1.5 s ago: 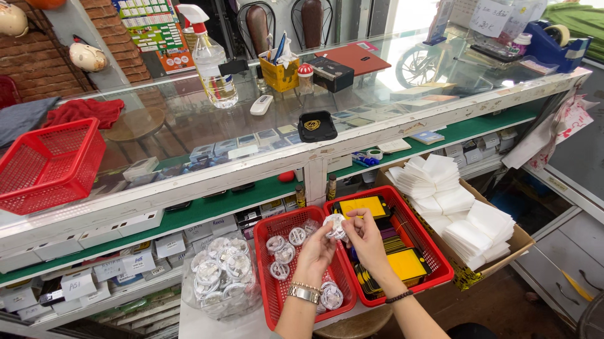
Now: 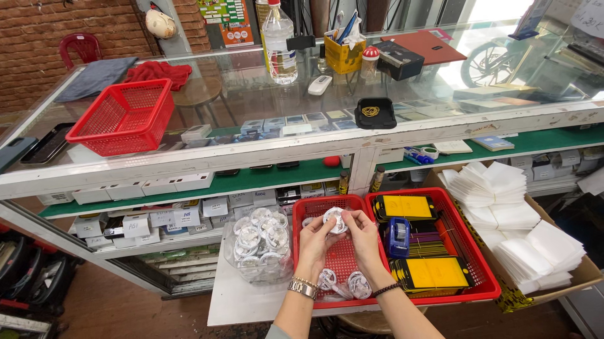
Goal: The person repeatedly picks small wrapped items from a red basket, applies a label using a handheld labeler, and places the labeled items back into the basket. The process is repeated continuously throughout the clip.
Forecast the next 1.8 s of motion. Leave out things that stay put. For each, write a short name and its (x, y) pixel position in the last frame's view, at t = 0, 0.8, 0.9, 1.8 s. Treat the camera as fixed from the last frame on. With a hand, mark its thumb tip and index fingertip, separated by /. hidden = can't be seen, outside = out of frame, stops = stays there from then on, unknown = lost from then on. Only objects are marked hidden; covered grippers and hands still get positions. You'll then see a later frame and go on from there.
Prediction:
wrapped white coiled cable: (335, 220) (386, 227) (395, 227) (402, 217)
left hand: (334, 216)/(337, 212) (390, 217)/(391, 217) (401, 217)/(400, 218) (409, 207)/(405, 213)
right hand: (344, 210)/(342, 213) (410, 234)/(418, 243) (407, 232)/(416, 243) (403, 243)/(410, 250)

